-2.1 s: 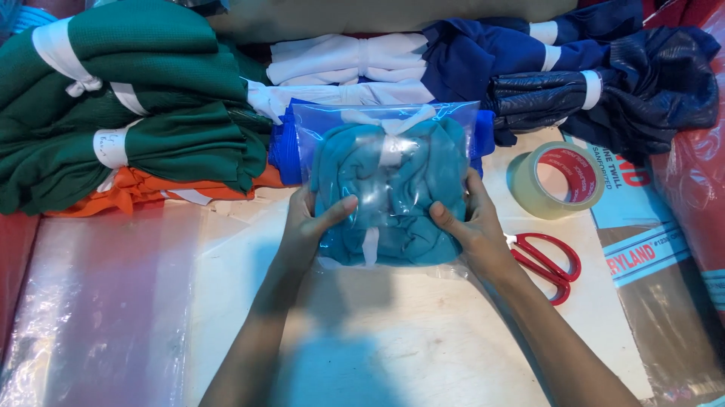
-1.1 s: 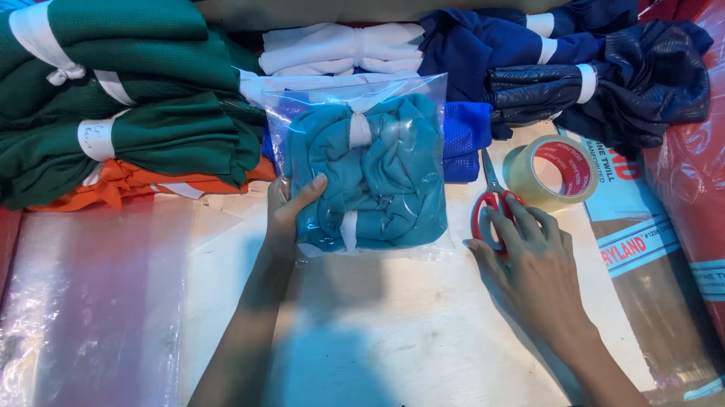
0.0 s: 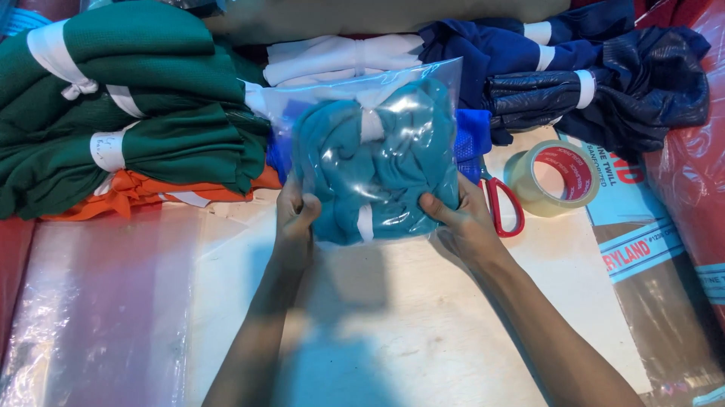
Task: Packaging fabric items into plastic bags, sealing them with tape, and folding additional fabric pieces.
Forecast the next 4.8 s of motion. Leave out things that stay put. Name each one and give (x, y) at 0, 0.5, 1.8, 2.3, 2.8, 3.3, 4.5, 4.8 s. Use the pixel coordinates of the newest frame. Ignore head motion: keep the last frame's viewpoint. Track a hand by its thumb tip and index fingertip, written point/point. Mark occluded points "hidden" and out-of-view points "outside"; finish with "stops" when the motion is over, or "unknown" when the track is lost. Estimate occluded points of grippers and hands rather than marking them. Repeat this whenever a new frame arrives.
clear plastic bag of teal fabric: (374, 162) (389, 156) (380, 170) (374, 174) (382, 218) (393, 243) (371, 182) (386, 174)
left hand: (316, 195)/(317, 155) (342, 200)/(339, 166) (304, 156)/(293, 150) (277, 156)/(305, 167) (322, 156)/(329, 170) (330, 176)/(344, 184) (309, 161)/(311, 146) (335, 183)/(340, 165)
right hand: (413, 192)/(416, 168) (437, 192)/(432, 157) (430, 199)/(425, 164) (428, 202)/(421, 166) (466, 172)/(418, 165) (467, 162)/(443, 165) (429, 211)/(423, 155) (442, 194)/(442, 145)

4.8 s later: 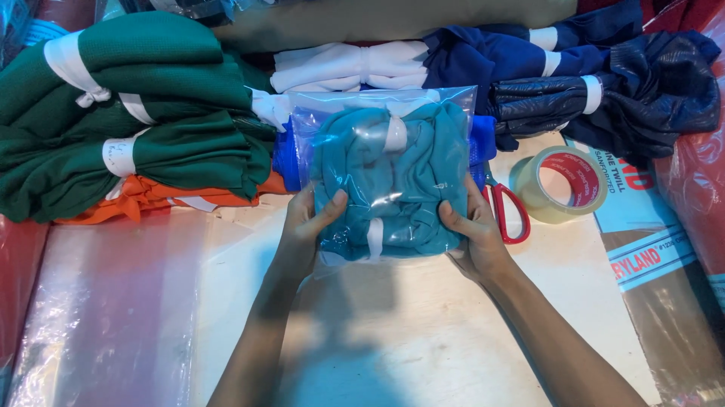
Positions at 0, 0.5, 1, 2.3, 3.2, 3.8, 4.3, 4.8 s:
clear plastic bag of teal fabric: (389, 181) (389, 170) (374, 155) (388, 184) (383, 250) (381, 256) (387, 238) (393, 220)
left hand: (337, 190)/(343, 172) (364, 226)/(354, 168) (345, 209)/(336, 166) (295, 176)/(321, 159) (341, 194)/(348, 180) (322, 179)/(333, 177) (312, 191)/(344, 156) (352, 212)/(348, 175)
right hand: (444, 202)/(445, 153) (435, 204)/(427, 174) (424, 201)/(417, 183) (443, 194)/(428, 181) (448, 177)/(430, 178) (429, 192)/(414, 208) (435, 196)/(425, 199) (430, 203)/(435, 179)

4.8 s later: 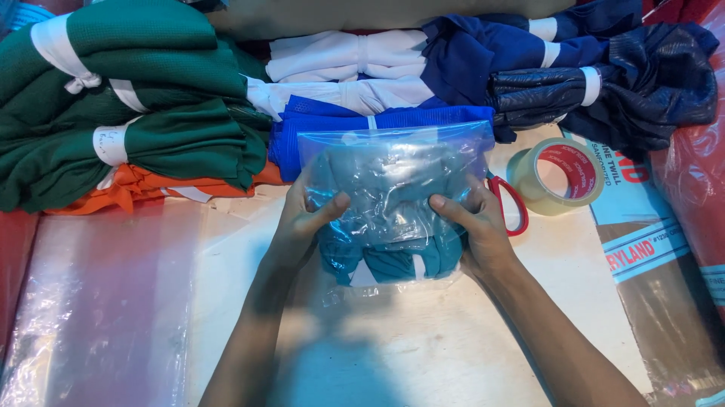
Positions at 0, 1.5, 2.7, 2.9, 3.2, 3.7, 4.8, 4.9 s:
clear plastic bag of teal fabric: (392, 209) (396, 182) (393, 172) (398, 174) (392, 175) (389, 175) (383, 170) (389, 169)
left hand: (351, 201)/(346, 164) (373, 206)/(350, 162) (359, 197)/(345, 178) (373, 223)/(353, 171) (384, 233)/(353, 162) (360, 233)/(340, 164) (354, 209)/(341, 172) (363, 215)/(348, 171)
right hand: (429, 191)/(434, 168) (439, 189)/(429, 167) (437, 209)/(430, 170) (428, 218)/(428, 173) (419, 222)/(426, 173) (419, 218)/(426, 170) (419, 221)/(420, 184) (423, 222)/(428, 182)

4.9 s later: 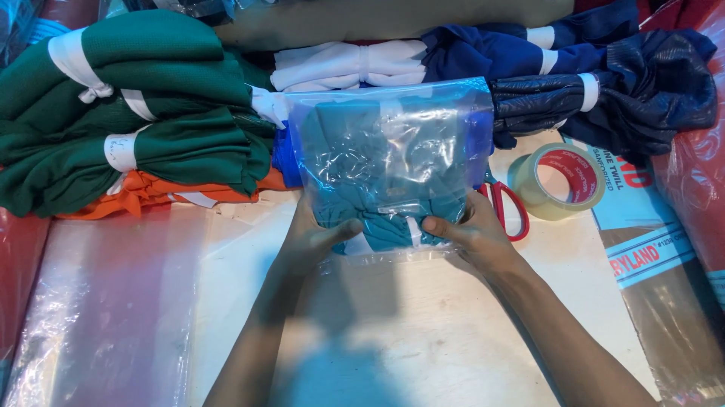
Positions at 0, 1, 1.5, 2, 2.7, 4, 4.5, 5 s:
clear plastic bag of teal fabric: (389, 173) (395, 191) (425, 196) (438, 219) (375, 213) (370, 212) (386, 235) (389, 232)
left hand: (362, 218)/(348, 175) (347, 192)/(350, 184) (337, 180)/(345, 165) (362, 202)/(371, 180) (294, 101)/(317, 101) (241, 124)/(300, 99) (318, 174)/(338, 170) (325, 191)/(333, 170)
right hand: (423, 225)/(427, 187) (443, 196)/(430, 184) (511, 180)/(493, 173) (484, 188)/(463, 169) (467, 295)/(436, 194) (436, 212)/(442, 159) (444, 191)/(429, 162) (453, 186)/(440, 159)

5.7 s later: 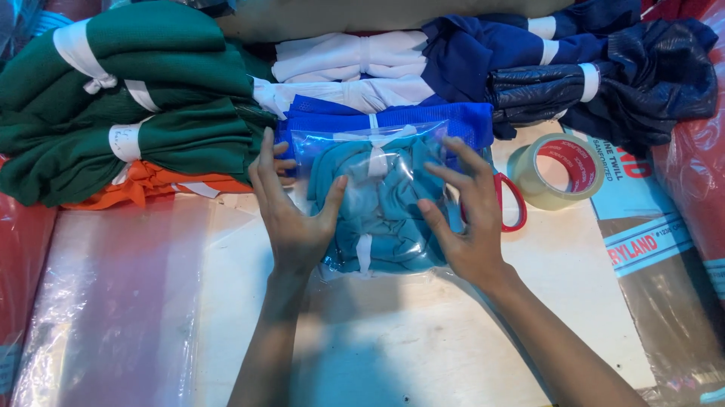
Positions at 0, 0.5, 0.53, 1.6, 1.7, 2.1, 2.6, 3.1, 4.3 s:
clear plastic bag of teal fabric: (376, 201) (372, 205) (372, 205) (382, 231) (377, 224) (386, 195) (384, 196) (377, 226) (360, 158)
left hand: (340, 176)/(281, 139) (328, 175)/(300, 160) (327, 174)/(295, 160) (319, 177)/(265, 148) (307, 176)/(258, 152) (328, 183)/(323, 153) (332, 190)/(324, 157) (351, 185)/(338, 160) (336, 207)/(308, 150)
right hand: (419, 200)/(430, 160) (378, 292)/(384, 183) (378, 289)/(382, 184) (445, 176)/(468, 147) (439, 188)/(452, 152) (442, 182)/(438, 153) (442, 188)/(437, 154) (415, 204)/(409, 175) (439, 193)/(409, 178)

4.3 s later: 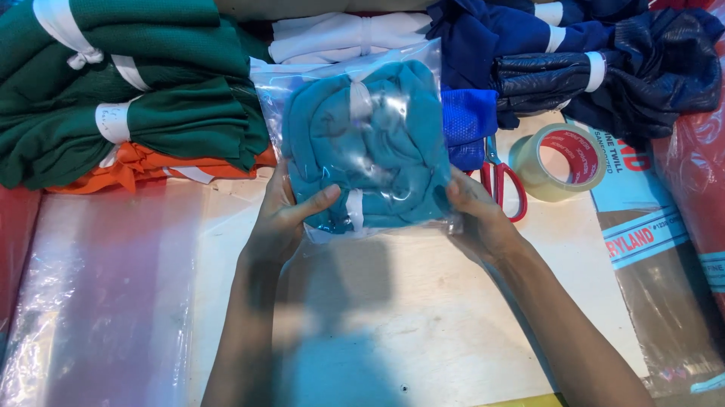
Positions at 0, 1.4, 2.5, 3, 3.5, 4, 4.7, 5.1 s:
clear plastic bag of teal fabric: (362, 145) (402, 191) (402, 226) (387, 199) (402, 184) (378, 160) (395, 148) (393, 139)
left hand: (337, 195)/(307, 136) (351, 176)/(360, 162) (368, 164)/(360, 178) (324, 167)/(311, 141) (392, 193)/(340, 135) (324, 170)/(295, 140) (301, 176)/(264, 142) (372, 213)/(382, 200)
right hand: (444, 182)/(412, 166) (451, 173)/(441, 144) (443, 163)/(455, 159) (435, 188)/(427, 182) (423, 191)/(438, 147) (421, 218)/(420, 167) (416, 210)/(409, 170) (486, 181)/(410, 170)

